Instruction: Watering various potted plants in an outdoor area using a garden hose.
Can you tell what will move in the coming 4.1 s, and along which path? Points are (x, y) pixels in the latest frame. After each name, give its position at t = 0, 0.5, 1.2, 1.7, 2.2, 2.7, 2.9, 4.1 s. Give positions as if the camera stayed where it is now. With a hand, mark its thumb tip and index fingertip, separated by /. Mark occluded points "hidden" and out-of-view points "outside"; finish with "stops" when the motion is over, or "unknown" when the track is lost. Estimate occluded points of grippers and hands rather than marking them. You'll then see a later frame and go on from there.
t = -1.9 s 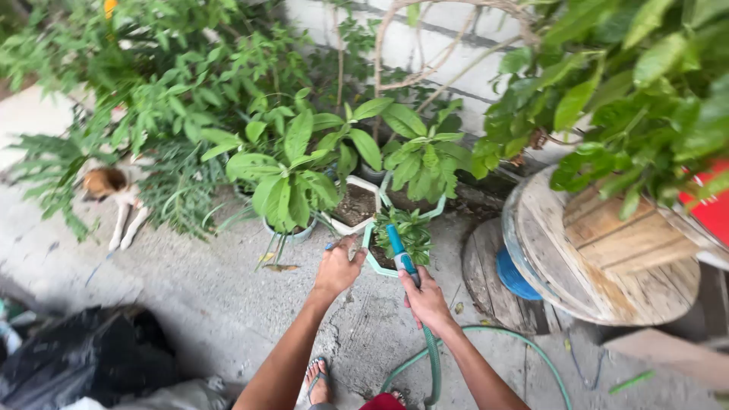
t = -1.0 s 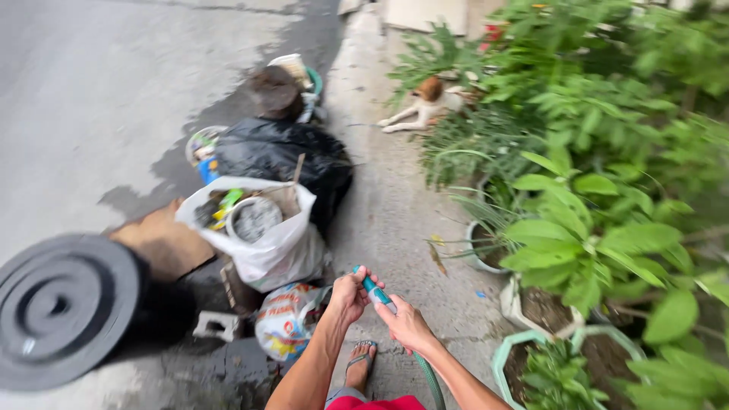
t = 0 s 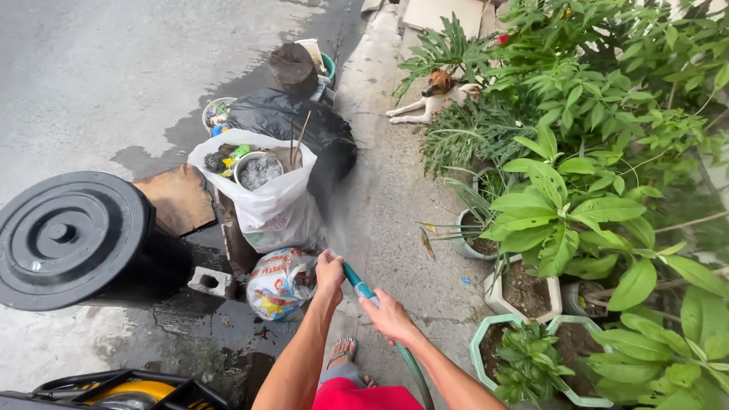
green garden hose with teal spray nozzle: (360, 286) (333, 314) (337, 320) (348, 316) (344, 317) (342, 317) (341, 318) (354, 312)
left hand: (341, 255)/(330, 248) (317, 292)/(297, 295) (313, 296)/(298, 286) (325, 274)/(313, 262) (315, 273)/(301, 262) (310, 264)/(299, 258) (305, 261)/(298, 256) (315, 243)/(311, 237)
right hand: (361, 301)/(369, 304) (330, 327)/(343, 324) (338, 334)/(351, 330) (344, 327)/(355, 322) (340, 331)/(355, 329) (340, 331)/(355, 332) (342, 334)/(353, 331) (355, 329)/(362, 324)

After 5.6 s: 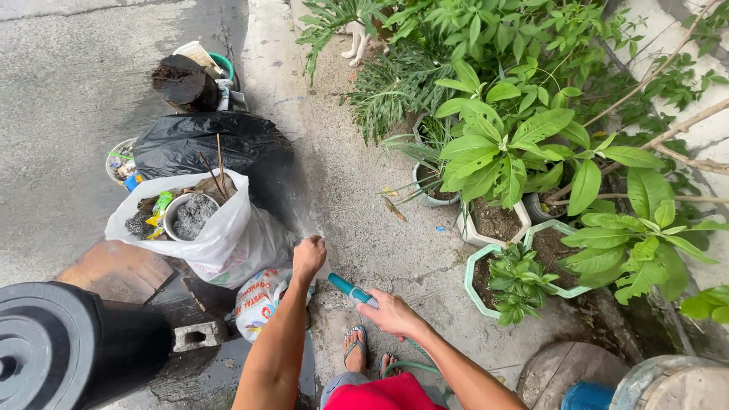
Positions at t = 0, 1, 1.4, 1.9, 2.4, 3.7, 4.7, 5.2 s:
left hand: (321, 238)/(320, 237) (317, 239)/(315, 235) (320, 249)/(316, 250) (323, 251)/(318, 255) (321, 247)/(314, 253) (298, 229)/(294, 227) (304, 234)/(292, 231) (306, 236)/(297, 231)

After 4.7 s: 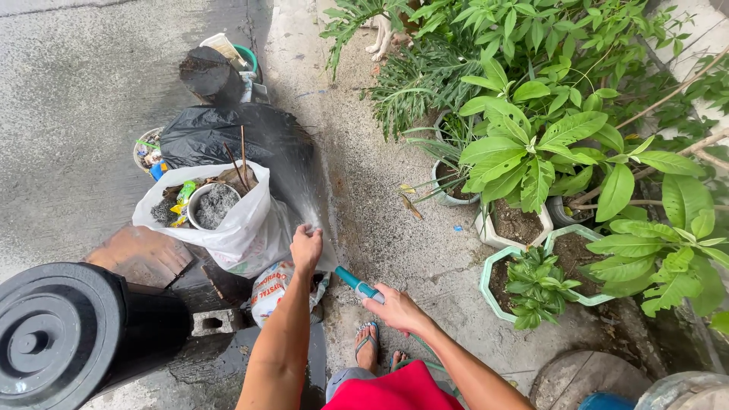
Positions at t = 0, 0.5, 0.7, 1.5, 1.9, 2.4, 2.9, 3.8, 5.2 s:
green garden hose with teal spray nozzle: (362, 287) (362, 287) (363, 288) (386, 291) (418, 310) (479, 347) (524, 372) (522, 364) (502, 334)
left hand: (318, 228)/(307, 225) (321, 230)/(312, 225) (322, 231)/(313, 225) (346, 236)/(339, 228) (376, 235)/(362, 220) (474, 337)/(471, 352) (524, 372)/(518, 382) (525, 365)/(511, 365) (504, 332)/(494, 347)
right hand: (364, 302)/(371, 298) (365, 303)/(370, 299) (365, 303)/(372, 301) (387, 306)/(391, 302) (418, 325)/(423, 324) (482, 367)/(480, 369) (520, 387)/(517, 390) (520, 371)/(495, 371) (508, 339)/(482, 351)

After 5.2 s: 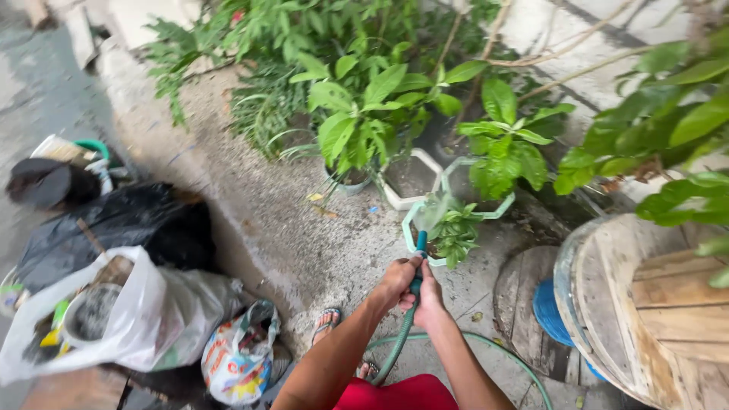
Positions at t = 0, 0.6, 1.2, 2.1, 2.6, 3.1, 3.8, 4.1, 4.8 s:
green garden hose with teal spray nozzle: (419, 257) (422, 203) (412, 232) (420, 223) (415, 212) (390, 215) (385, 216) (390, 215) (403, 226)
left hand: (418, 255)/(419, 272) (440, 194)/(435, 203) (434, 231)/(427, 238) (436, 209)/(438, 225) (435, 203)/(434, 213) (407, 207)/(403, 220) (397, 209)/(389, 220) (405, 212)/(394, 225) (418, 225)/(409, 234)
right hand: (427, 259)/(411, 280) (425, 204)/(406, 210) (400, 229)/(384, 238) (404, 235)/(388, 246) (398, 222)/(380, 233) (374, 222)/(360, 235) (362, 248)/(337, 255) (362, 245)/(338, 259) (380, 259)/(358, 281)

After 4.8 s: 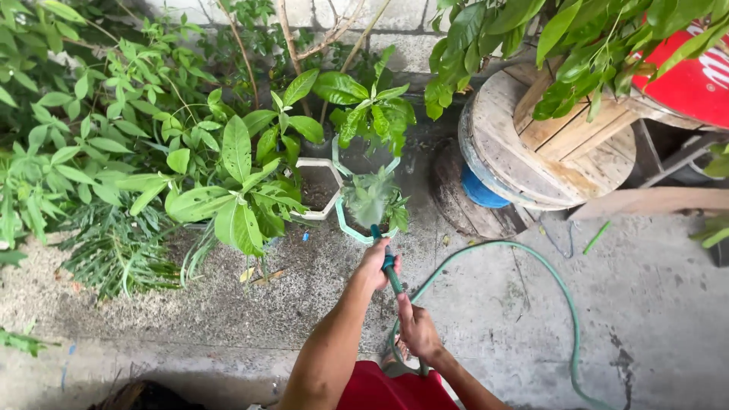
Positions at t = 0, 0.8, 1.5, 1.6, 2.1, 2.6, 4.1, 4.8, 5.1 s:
green garden hose with teal spray nozzle: (384, 251) (337, 276) (307, 270) (311, 264) (309, 246) (290, 254) (334, 250) (321, 250) (309, 247)
left hand: (388, 236)/(389, 250) (330, 258)/(341, 266) (306, 253)/(316, 262) (311, 248)/(317, 256) (307, 228)/(316, 237) (285, 236)/(295, 245) (329, 232)/(336, 242) (317, 234)/(324, 244) (305, 232)/(312, 242)
right hand: (403, 296)/(403, 328) (376, 312)/(389, 338) (348, 312)/(364, 334) (352, 306)/(366, 330) (353, 287)/(366, 311) (337, 292)/(355, 315) (366, 288)/(378, 313) (359, 291)/(370, 316) (349, 289)/(362, 314)

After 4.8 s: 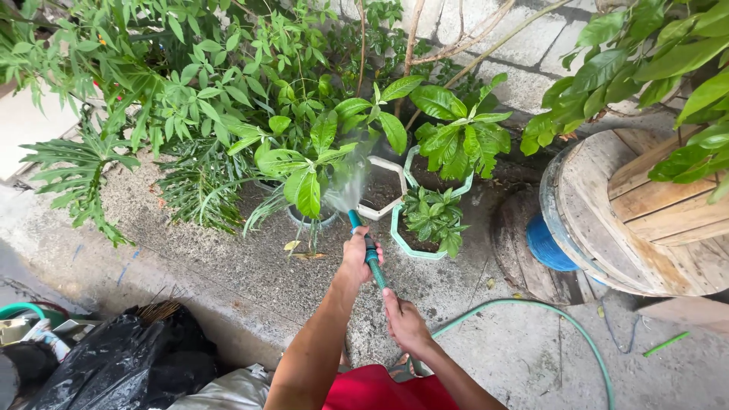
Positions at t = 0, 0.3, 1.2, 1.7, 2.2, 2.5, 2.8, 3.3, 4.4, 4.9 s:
green garden hose with teal spray nozzle: (366, 240) (356, 233) (353, 229) (374, 246) (382, 253) (405, 262) (443, 292) (456, 309) (435, 238) (440, 220)
left hand: (366, 225)/(370, 237) (357, 219)/(360, 231) (353, 216)/(357, 227) (375, 230)/(378, 243) (382, 239)/(382, 250) (409, 248)/(409, 258) (447, 277)/(444, 288) (458, 295)/(457, 302) (442, 225)/(441, 237) (447, 208)/(445, 219)
right hand: (387, 290)/(390, 318) (380, 284)/(383, 313) (376, 282)/(381, 310) (393, 291)/(396, 318) (399, 300)/(402, 328) (419, 311)/(416, 340) (454, 339)/(446, 371) (467, 359)/(457, 390) (434, 297)/(424, 327) (436, 280)/(423, 308)

